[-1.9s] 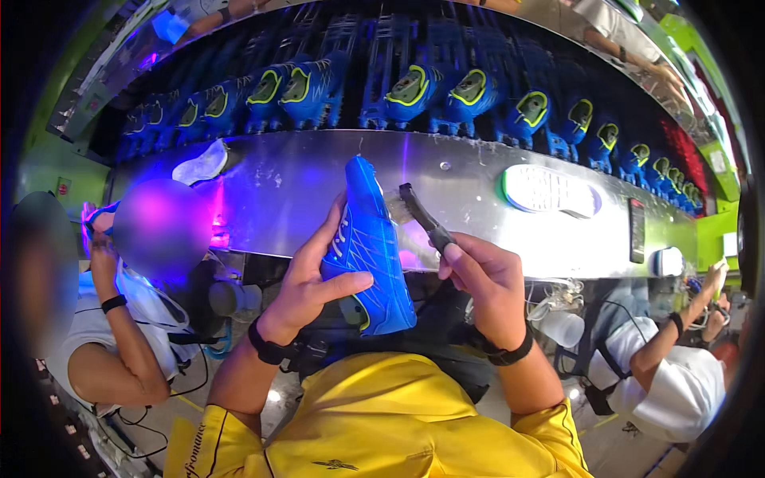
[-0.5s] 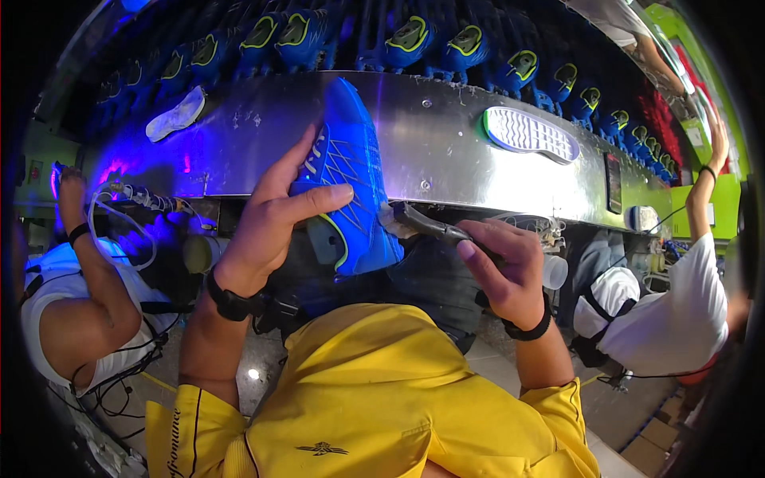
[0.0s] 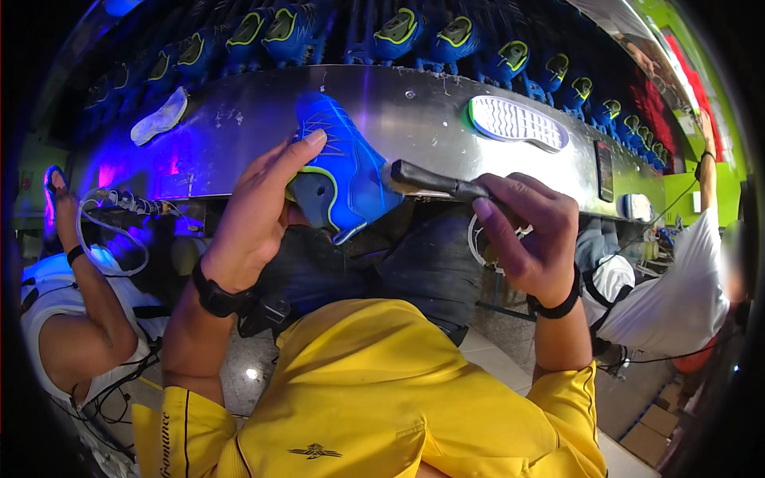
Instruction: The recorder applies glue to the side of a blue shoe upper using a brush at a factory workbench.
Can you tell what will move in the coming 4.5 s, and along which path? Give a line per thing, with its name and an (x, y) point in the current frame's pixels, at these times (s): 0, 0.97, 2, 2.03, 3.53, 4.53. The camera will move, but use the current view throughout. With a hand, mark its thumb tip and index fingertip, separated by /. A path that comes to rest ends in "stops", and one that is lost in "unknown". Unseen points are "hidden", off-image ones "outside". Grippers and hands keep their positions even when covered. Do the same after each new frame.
black-handled glue brush: (435, 182) (449, 148) (493, 144) (492, 145) (386, 150) (317, 178)
blue shoe upper: (341, 173) (371, 159) (384, 11) (391, 6) outside outside
blue shoe upper: (246, 33) (246, 33) (246, 33) (246, 33) (248, 128) (250, 212)
left hand: (315, 134)/(328, 132) (330, 176)/(359, 201) (384, 25)/outside (388, 16)/outside (282, 163)/(248, 108) (278, 231)/(249, 199)
right hand: (480, 210)/(480, 187) (481, 165)/(480, 140) (503, 166)/(496, 170) (504, 168)/(497, 172) (407, 178)/(411, 175) (335, 191)/(341, 186)

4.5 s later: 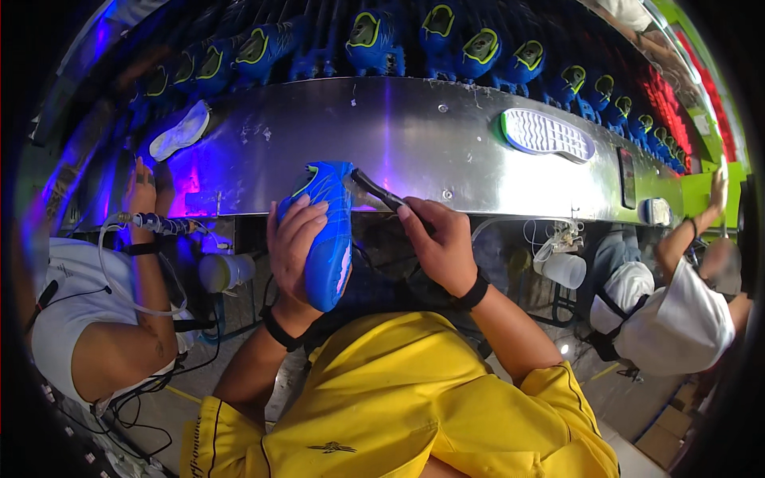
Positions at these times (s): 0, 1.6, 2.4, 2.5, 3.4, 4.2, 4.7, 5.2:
black-handled glue brush: (382, 195) (409, 151) (404, 168) (403, 164) (430, 229) (471, 194) (480, 169) (475, 181)
blue shoe upper: (325, 233) (348, 130) (326, 170) (327, 177) (354, 205) (382, 194) (382, 188) (394, 195)
left hand: (346, 248)/(323, 219) (345, 168)/(338, 109) (330, 184)/(294, 114) (331, 192)/(299, 122) (346, 212)/(326, 137) (337, 156)/(349, 161) (333, 175)/(380, 207) (364, 202)/(398, 233)
right hand: (402, 209)/(404, 203) (430, 174)/(428, 158) (424, 197)/(423, 186) (425, 194)/(425, 183) (458, 250)/(456, 231) (514, 218)/(513, 190) (522, 188)/(523, 160) (497, 198)/(494, 176)

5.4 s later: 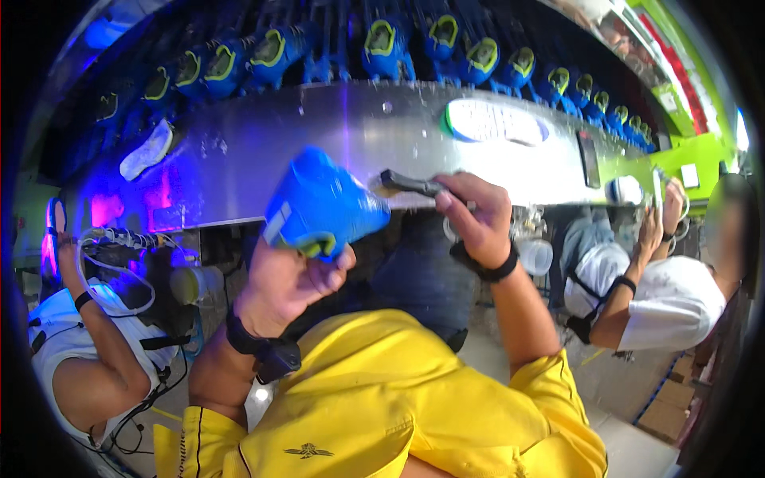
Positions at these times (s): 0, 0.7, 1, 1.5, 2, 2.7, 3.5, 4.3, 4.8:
black-handled glue brush: (410, 185) (451, 159) (461, 163) (440, 167) (359, 184) (304, 228) (320, 259) (322, 176) (299, 176)
blue shoe upper: (323, 206) (335, 28) (323, 37) (314, 48) stops
blue shoe upper: (222, 66) (222, 66) (222, 66) (212, 68) (230, 186) (241, 248) (249, 242) (254, 169) (233, 139)
left hand: (297, 207)/(339, 226) (343, 48)/(336, 19) (323, 33)/(323, 13) (226, 68)/(220, 57) (268, 209)/(231, 158) (274, 263)/(242, 236) (282, 257)/(251, 211) (271, 196)/(253, 140) (257, 184)/(236, 125)
right hand: (433, 200)/(431, 185) (463, 180)/(462, 174) (471, 187)/(469, 182) (454, 190)/(452, 186) (380, 204)/(387, 198) (324, 242)/(324, 238) (340, 277)/(338, 268) (348, 197)/(345, 178) (316, 191)/(316, 178)

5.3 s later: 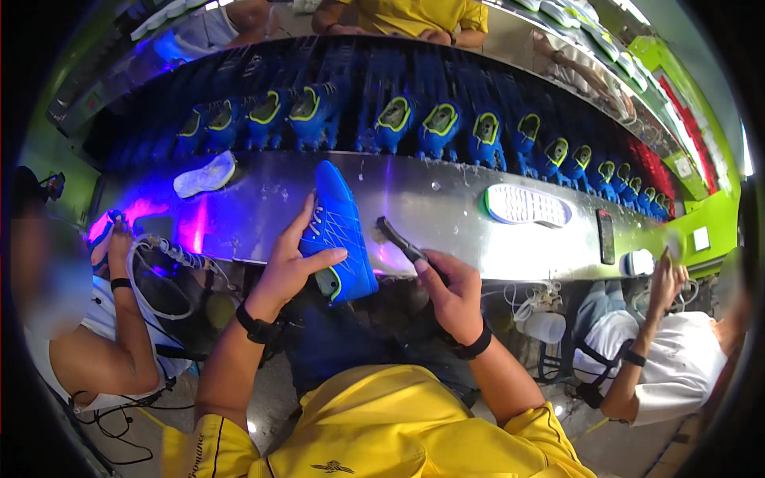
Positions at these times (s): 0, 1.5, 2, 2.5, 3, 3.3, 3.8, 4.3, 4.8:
black-handled glue brush: (402, 243) (413, 256) (415, 248) (410, 224) (408, 220) (412, 232) (424, 237) (472, 209) (472, 226)
blue shoe upper: (337, 233) (336, 243) (334, 237) (340, 236) (345, 242) (347, 246) (352, 253) (374, 126) (391, 96)
left hand: (344, 255)/(321, 196) (331, 230)/(326, 200) (326, 214)/(334, 208) (311, 220)/(337, 235) (326, 248)/(354, 270) (334, 254)/(355, 274) (326, 246)/(362, 259) (375, 141)/(365, 121) (401, 102)/(395, 88)
right hand: (416, 266)/(416, 257) (440, 273)/(440, 261) (447, 264)/(448, 251) (449, 239)/(447, 216) (438, 236)/(439, 213) (436, 244)/(436, 224) (440, 252)/(439, 242) (476, 233)/(475, 230) (478, 244)/(478, 242)

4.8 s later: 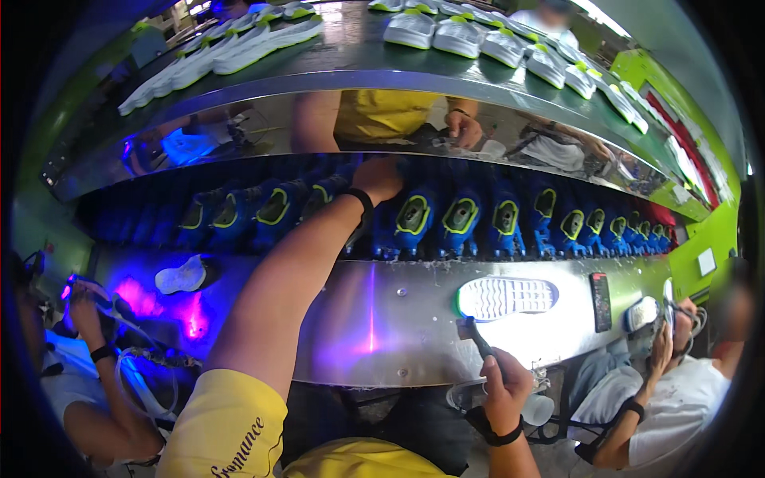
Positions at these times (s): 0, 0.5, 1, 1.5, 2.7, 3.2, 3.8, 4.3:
black-handled glue brush: (479, 341) (463, 342) (411, 357) (344, 352) (357, 421) (364, 375) (334, 352) (351, 359)
blue shoe upper: (388, 185) (385, 209) stops
blue shoe upper: (274, 209) (273, 217) (245, 328) (272, 406) (286, 409) (291, 377) (270, 336) (265, 363)
left hand: (399, 180)/(392, 161) (284, 213)/(271, 196) (297, 339)/(267, 285) (302, 406)/(282, 384) (315, 396)/(296, 367) (306, 368)/(301, 327) (293, 348)/(282, 295) (288, 357)/(261, 295)
right hand: (485, 362)/(486, 355) (473, 367)/(471, 359) (423, 382)/(428, 371) (359, 372)/(362, 367) (366, 439)/(366, 427) (386, 395)/(386, 377) (348, 368)/(349, 354) (364, 382)/(365, 369)

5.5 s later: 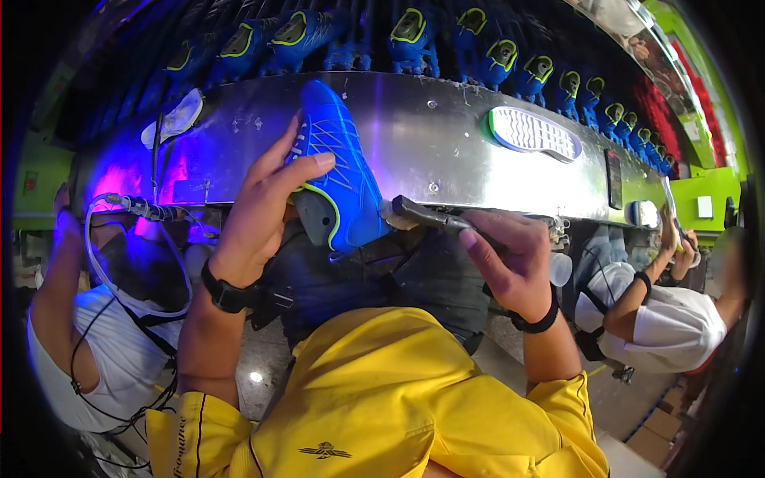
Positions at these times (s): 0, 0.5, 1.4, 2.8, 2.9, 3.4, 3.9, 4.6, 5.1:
black-handled glue brush: (428, 216) (454, 166) (458, 174) (496, 154) (495, 153) (470, 149) (390, 165) (371, 165) (356, 181)
blue shoe upper: (337, 170) (365, 172) (375, 184) (335, 22) (330, 30) stops
blue shoe upper: (295, 33) (295, 33) (295, 33) (295, 33) (295, 33) (230, 35) (291, 153) (293, 205) hidden
left hand: (326, 158)/(318, 117) (332, 148)/(345, 149) (360, 189)/(386, 211) (349, 6)/outside (327, 11)/outside (246, 47)/(254, 42) (295, 169)/(280, 133) (320, 216)/(298, 188) unknown
right hand: (464, 237)/(464, 219) (499, 189)/(501, 165) (479, 188)/(476, 169) (504, 176)/(495, 177) (504, 176)/(495, 177) (488, 171)/(474, 173) (411, 188)/(412, 180) (385, 186)/(384, 189) (374, 200)/(374, 197)

